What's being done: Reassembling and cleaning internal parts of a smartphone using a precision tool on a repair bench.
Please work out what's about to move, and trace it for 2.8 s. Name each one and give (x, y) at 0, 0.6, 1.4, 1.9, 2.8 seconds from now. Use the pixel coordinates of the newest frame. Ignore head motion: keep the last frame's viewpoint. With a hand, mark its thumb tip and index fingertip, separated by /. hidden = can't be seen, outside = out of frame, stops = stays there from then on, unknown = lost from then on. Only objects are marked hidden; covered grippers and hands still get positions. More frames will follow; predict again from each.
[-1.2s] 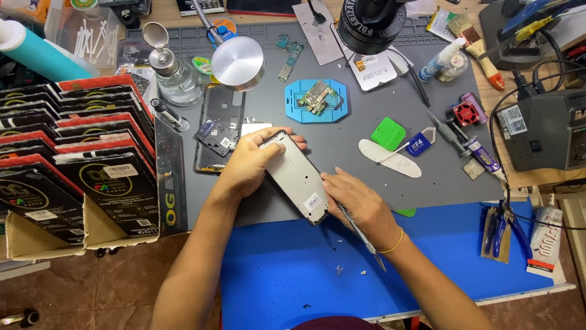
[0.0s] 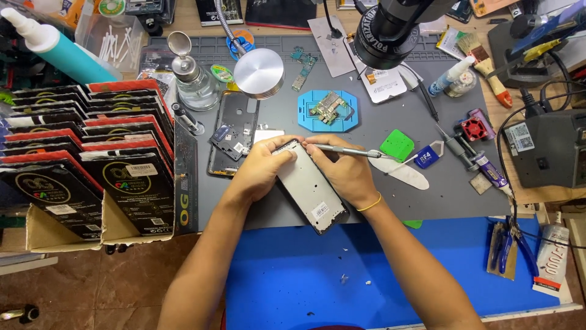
silver precision knife tool: (346, 150) (351, 146) (349, 156) (351, 160) (377, 187)
right hand: (308, 144)/(305, 136) (309, 141)/(307, 138) (315, 153)/(313, 151) (312, 148)/(308, 143) (341, 184)/(336, 182)

